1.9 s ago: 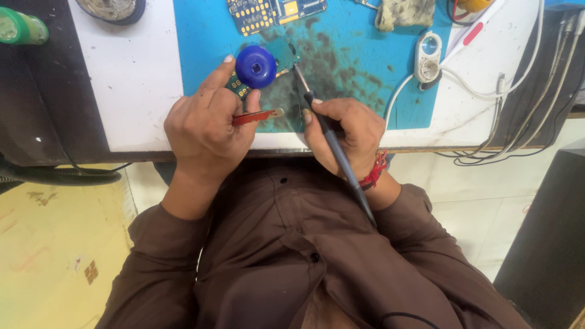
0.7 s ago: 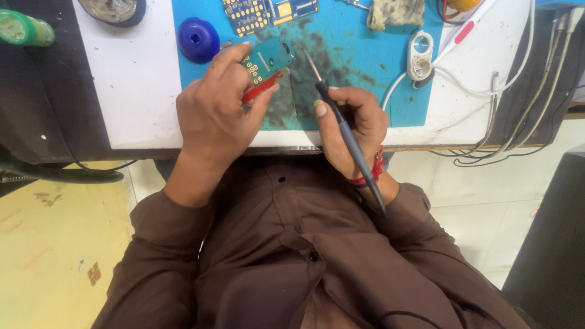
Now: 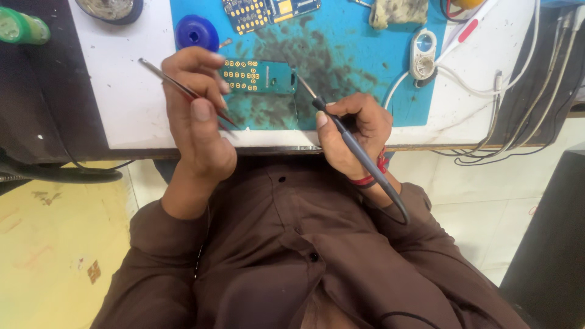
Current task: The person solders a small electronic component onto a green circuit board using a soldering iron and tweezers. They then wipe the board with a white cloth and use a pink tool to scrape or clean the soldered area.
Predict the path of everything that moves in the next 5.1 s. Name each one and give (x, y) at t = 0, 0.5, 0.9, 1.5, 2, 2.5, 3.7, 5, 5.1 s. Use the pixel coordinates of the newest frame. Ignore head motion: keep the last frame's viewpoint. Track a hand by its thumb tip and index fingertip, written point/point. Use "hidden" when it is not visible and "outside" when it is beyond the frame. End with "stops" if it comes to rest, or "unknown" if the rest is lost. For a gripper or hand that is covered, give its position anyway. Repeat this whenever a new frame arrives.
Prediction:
grey soldering iron: (346, 134) (345, 138) (344, 139) (344, 137) (356, 132) (317, 106) (340, 83) (339, 110) (336, 111)
red-handled tweezers: (187, 92) (207, 133) (234, 94) (237, 92) (236, 92) (232, 88) (226, 84) (241, 91) (242, 89)
green circuit board: (258, 77) (258, 77) (258, 77) (259, 76) (260, 76) (263, 76) (257, 63) stops
blue circuit board: (270, 11) (270, 11) (270, 11) (270, 11) (270, 11) (270, 11) (291, 47) (301, 66) (301, 66)
left hand: (203, 101)/(217, 106) (239, 118)/(228, 102) (265, 83)/(250, 84) (267, 82)/(251, 84) (265, 83)/(250, 85) (264, 81)/(250, 75) (250, 74)/(242, 72) (267, 80)/(257, 80) (269, 79)/(259, 79)
right hand: (324, 113)/(335, 109) (322, 117)/(332, 112) (321, 116)/(331, 113) (319, 112)/(329, 109) (330, 103)/(333, 86) (290, 99)/(297, 66) (310, 70)/(326, 46) (311, 99)/(325, 73) (308, 102)/(319, 74)

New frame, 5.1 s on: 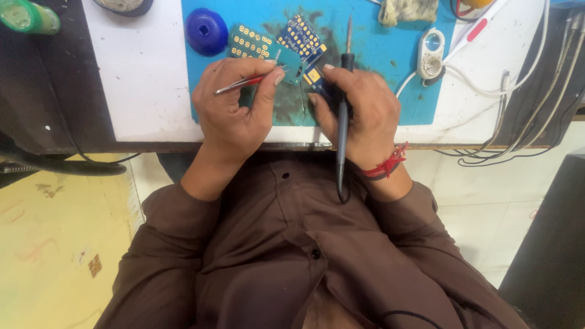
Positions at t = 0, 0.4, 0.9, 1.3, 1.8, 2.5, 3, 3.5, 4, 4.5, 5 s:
grey soldering iron: (344, 106) (356, 106) (357, 127) stops
right hand: (316, 96)/(329, 67) (335, 100)/(361, 63) (328, 103)/(339, 99) stops

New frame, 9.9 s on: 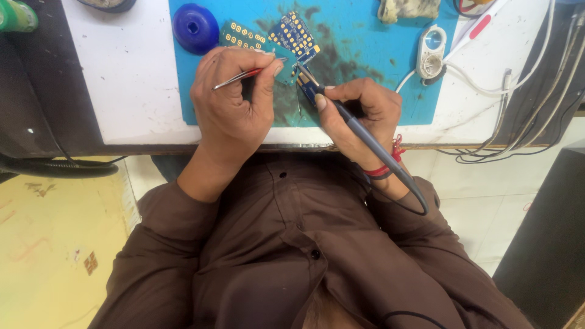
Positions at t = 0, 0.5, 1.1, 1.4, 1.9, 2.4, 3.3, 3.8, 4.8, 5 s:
grey soldering iron: (353, 123) (350, 124) (354, 122) (352, 123) (354, 125) (355, 125) (357, 124) (359, 120) (345, 144) (363, 143)
red-handled tweezers: (249, 73) (249, 73) (250, 73) (249, 73) (251, 74) (252, 73) (251, 74) (251, 72) (227, 72) (232, 74)
left hand: (278, 61)/(265, 63) (278, 62)/(265, 63) (279, 61)/(265, 63) (278, 61)/(264, 62) (279, 61)/(265, 63) (279, 60)/(266, 62) (280, 61)/(267, 62) (280, 61)/(267, 62) (256, 60)/(246, 55) (262, 64)/(252, 58)
right hand: (322, 98)/(331, 94) (321, 101)/(328, 96) (324, 97)/(334, 91) (324, 99)/(331, 94) (325, 99)/(334, 95) (326, 100)/(335, 95) (326, 99)/(338, 95) (328, 91)/(342, 83) (342, 129)/(326, 116) (342, 122)/(336, 113)

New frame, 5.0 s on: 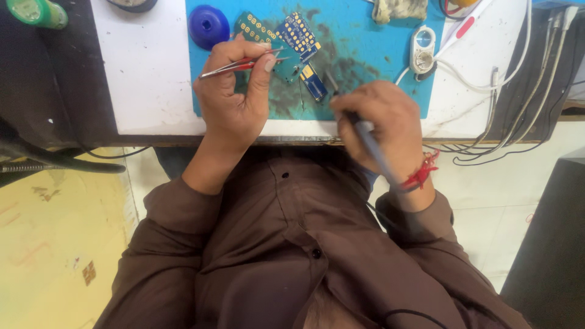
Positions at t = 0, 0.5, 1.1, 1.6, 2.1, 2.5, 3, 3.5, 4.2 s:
grey soldering iron: (364, 133) (369, 119) (361, 124) (364, 121) (363, 120) (363, 117) (362, 116) (369, 116) (379, 122)
red-handled tweezers: (241, 65) (238, 64) (253, 65) (248, 59) stops
left hand: (269, 56)/(261, 50) (264, 54)/(257, 50) (284, 58)/(274, 58) (280, 52)/(270, 55) stops
right hand: (344, 114)/(338, 104) (347, 92)/(357, 81) (334, 102)/(345, 97) (334, 102)/(344, 95) (333, 101)/(341, 96) (331, 99)/(340, 94) (331, 98)/(339, 92) (343, 91)/(352, 86) (345, 88)/(357, 90)

